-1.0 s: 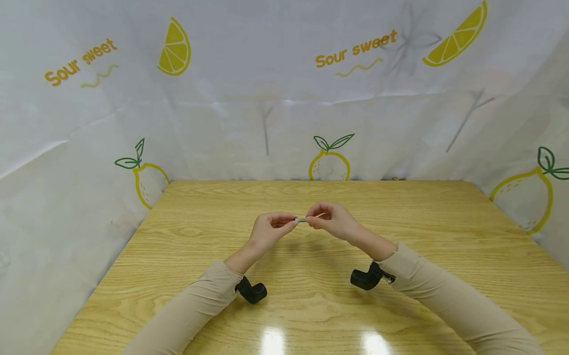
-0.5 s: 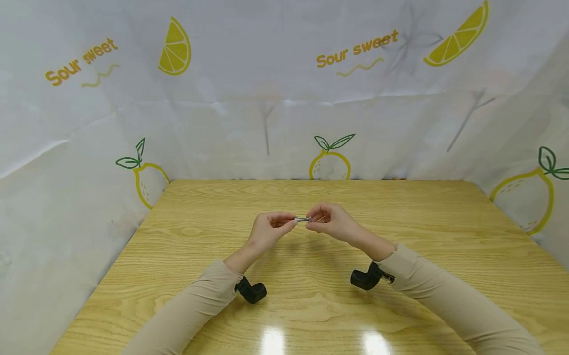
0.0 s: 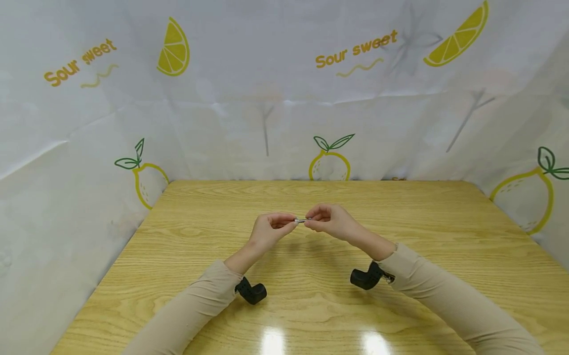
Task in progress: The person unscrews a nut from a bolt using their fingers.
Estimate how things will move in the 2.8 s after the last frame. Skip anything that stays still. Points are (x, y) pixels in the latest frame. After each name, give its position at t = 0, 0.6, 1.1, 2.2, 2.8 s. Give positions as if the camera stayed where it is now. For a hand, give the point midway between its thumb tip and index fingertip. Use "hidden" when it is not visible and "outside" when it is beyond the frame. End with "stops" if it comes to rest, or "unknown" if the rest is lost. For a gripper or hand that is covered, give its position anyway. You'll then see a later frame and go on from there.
silver metal bolt: (300, 221) (301, 222) (297, 226) (293, 241) (293, 244)
small silver hex nut: (312, 219) (313, 219) (320, 228) (329, 241) (329, 243)
left hand: (303, 222) (303, 222) (299, 227) (296, 241) (295, 244)
right hand: (313, 222) (317, 222) (325, 232) (335, 245) (336, 243)

